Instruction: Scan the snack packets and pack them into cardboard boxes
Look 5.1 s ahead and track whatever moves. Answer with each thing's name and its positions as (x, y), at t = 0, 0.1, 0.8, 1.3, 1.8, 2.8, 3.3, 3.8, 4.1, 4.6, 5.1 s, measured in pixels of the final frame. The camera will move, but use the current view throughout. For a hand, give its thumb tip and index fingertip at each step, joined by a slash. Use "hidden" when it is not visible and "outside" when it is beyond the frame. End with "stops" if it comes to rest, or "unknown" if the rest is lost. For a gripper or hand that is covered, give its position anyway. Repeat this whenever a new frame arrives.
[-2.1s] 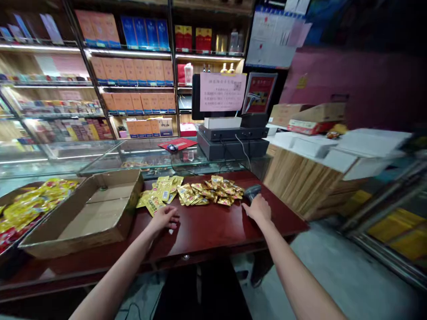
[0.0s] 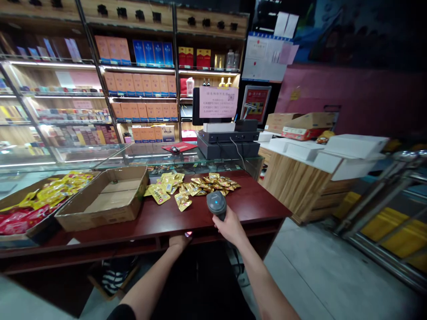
gray handheld barcode scanner: (217, 204) (215, 205) (212, 204) (206, 198) (202, 191) (191, 172) (187, 167) (192, 169) (195, 169) (199, 168) (204, 172)
smartphone: (188, 235) (187, 235) (184, 236) (179, 235) hidden hidden hidden hidden hidden hidden hidden
gold foil snack packet: (183, 201) (183, 201) (183, 201) (183, 201) (183, 188) (183, 161) (182, 153) (177, 151) (150, 151) (136, 162) (136, 162)
right hand: (215, 215)/(214, 209) (214, 216)/(213, 210) (211, 215)/(210, 207) (206, 208)/(203, 200) (201, 199)/(200, 195) (188, 178)/(188, 178) (184, 172)/(185, 173) unknown

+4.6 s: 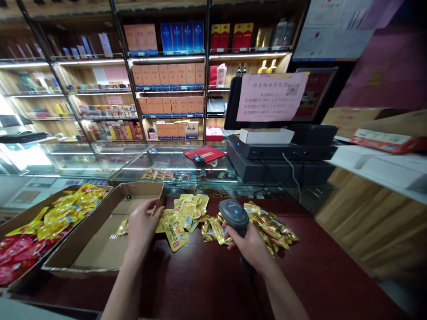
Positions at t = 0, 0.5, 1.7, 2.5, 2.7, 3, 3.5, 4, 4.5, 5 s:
gray handheld barcode scanner: (234, 216) (242, 224) (240, 221) (229, 215) (215, 205) (209, 205) (230, 212) (224, 218) (216, 219) (217, 219)
yellow snack packet: hidden (185, 208) (218, 203) (160, 193) (129, 197) (120, 243) stops
yellow snack packet: hidden hidden hidden hidden hidden hidden (190, 210) (196, 209) (202, 198) (201, 198)
left hand: (162, 206)/(158, 202) (190, 214)/(184, 206) (220, 207)/(216, 204) (161, 198)/(156, 195) (130, 202)/(125, 199) (152, 205)/(148, 202) (195, 214)/(190, 209) (202, 211)/(200, 209) (206, 208)/(203, 203) (205, 209)/(202, 205)
right hand: (225, 226)/(226, 222) (234, 234)/(234, 228) (231, 230)/(232, 230) (218, 224)/(222, 224) (205, 215)/(210, 214) (199, 213)/(203, 213) (221, 221)/(224, 220) (217, 229)/(220, 227) (210, 232)/(210, 225) (211, 230)/(214, 226)

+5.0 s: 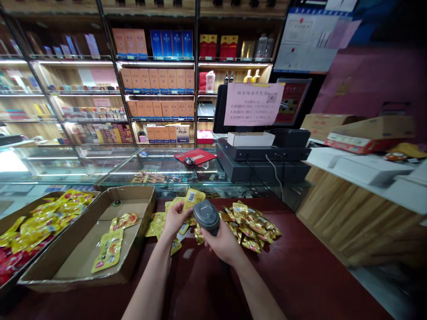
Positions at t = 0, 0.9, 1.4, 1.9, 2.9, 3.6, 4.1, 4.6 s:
gray handheld barcode scanner: (207, 218) (213, 216) (218, 216) (219, 218) (216, 220) (217, 219) (213, 218) (209, 216)
yellow snack packet: (191, 199) (100, 234) (100, 234) (100, 234) (100, 234) (100, 234) (100, 234) hidden
yellow snack packet: hidden hidden (181, 208) (186, 207) (196, 204) (196, 204) (171, 198) (91, 248)
left hand: (195, 209)/(192, 206) (162, 202)/(160, 199) (179, 203)/(177, 199) unknown
right hand: (201, 229)/(204, 225) (204, 226)/(208, 225) (211, 227)/(214, 225) (212, 230)/(214, 227) stops

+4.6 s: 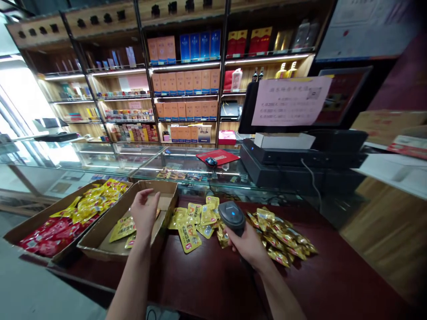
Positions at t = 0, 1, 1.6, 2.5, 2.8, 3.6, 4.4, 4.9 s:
gray handheld barcode scanner: (232, 218) (246, 223) (243, 225) (242, 227) (242, 225) (241, 222) (248, 229) (235, 236)
yellow snack packet: hidden (209, 215) (215, 206) (219, 210) (207, 204) (150, 219) stops
yellow snack packet: hidden hidden hidden hidden hidden (211, 227) (212, 224) (219, 208)
left hand: (159, 193)/(153, 191) (213, 219)/(204, 215) (217, 212)/(213, 209) (220, 215)/(215, 214) (207, 208)/(203, 204) (188, 199)/(183, 195) (209, 225)/(208, 220) (218, 209)/(213, 205)
right hand: (223, 228)/(228, 225) (239, 232)/(241, 231) (236, 235)/(238, 234) (235, 238)/(237, 237) (234, 236)/(238, 237) (233, 232)/(236, 231) (242, 239)/(245, 238) (231, 247)/(231, 237)

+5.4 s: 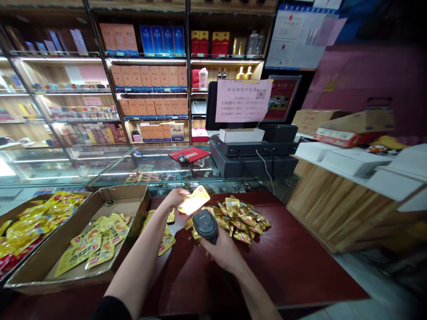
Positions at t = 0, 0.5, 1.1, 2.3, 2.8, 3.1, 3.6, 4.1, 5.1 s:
gray handheld barcode scanner: (206, 227) (209, 224) (204, 221) (209, 225) (199, 227) (198, 226) (200, 225) (190, 223) (214, 222)
yellow snack packet: (194, 201) (187, 198) (130, 214) stops
yellow snack packet: (165, 241) (165, 241) (165, 241) (173, 219) (175, 215) (175, 215) (167, 210) (88, 212) hidden
left hand: (192, 201)/(192, 198) (185, 200)/(181, 198) (123, 202)/(119, 200) (173, 219)/(171, 223) (175, 216)/(172, 218) (175, 218)/(172, 219) (166, 212)/(162, 216) (97, 210)/(96, 206) (186, 208)/(184, 202)
right hand: (201, 239)/(201, 230) (202, 236)/(205, 231) (198, 232)/(203, 230) (203, 237)/(203, 228) (194, 241)/(193, 230) (194, 240)/(193, 231) (194, 238)/(195, 231) (185, 236)/(189, 231) (208, 233)/(210, 228)

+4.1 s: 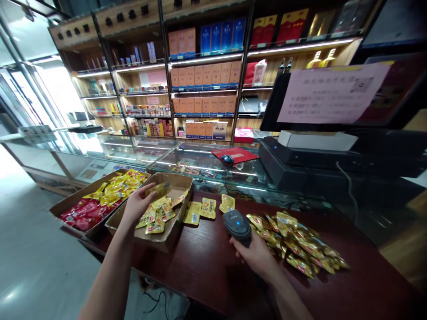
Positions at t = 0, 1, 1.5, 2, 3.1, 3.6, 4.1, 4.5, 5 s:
gray handheld barcode scanner: (238, 228) (267, 236) (256, 241) (248, 236) (245, 233) (237, 230) (236, 228) (247, 234) (263, 243)
yellow snack packet: (228, 204) (229, 205) (232, 204) (235, 203) (210, 190) (170, 186) (161, 201) stops
yellow snack packet: (208, 208) (208, 208) (208, 208) (208, 208) (208, 208) (208, 208) (208, 208) (208, 208) (220, 213)
left hand: (162, 191)/(158, 187) (228, 211)/(226, 203) (231, 204)/(226, 201) (232, 203)/(227, 200) (206, 190)/(202, 188) (166, 188)/(163, 187) (176, 192)/(172, 189) (216, 209)/(214, 203) (217, 225)/(220, 218)
right hand: (231, 239)/(234, 235) (259, 246)/(261, 241) (252, 252)/(250, 241) (243, 248)/(242, 240) (238, 245)/(240, 239) (230, 242)/(232, 237) (230, 240)/(231, 232) (241, 245)/(241, 236) (256, 255)/(255, 243)

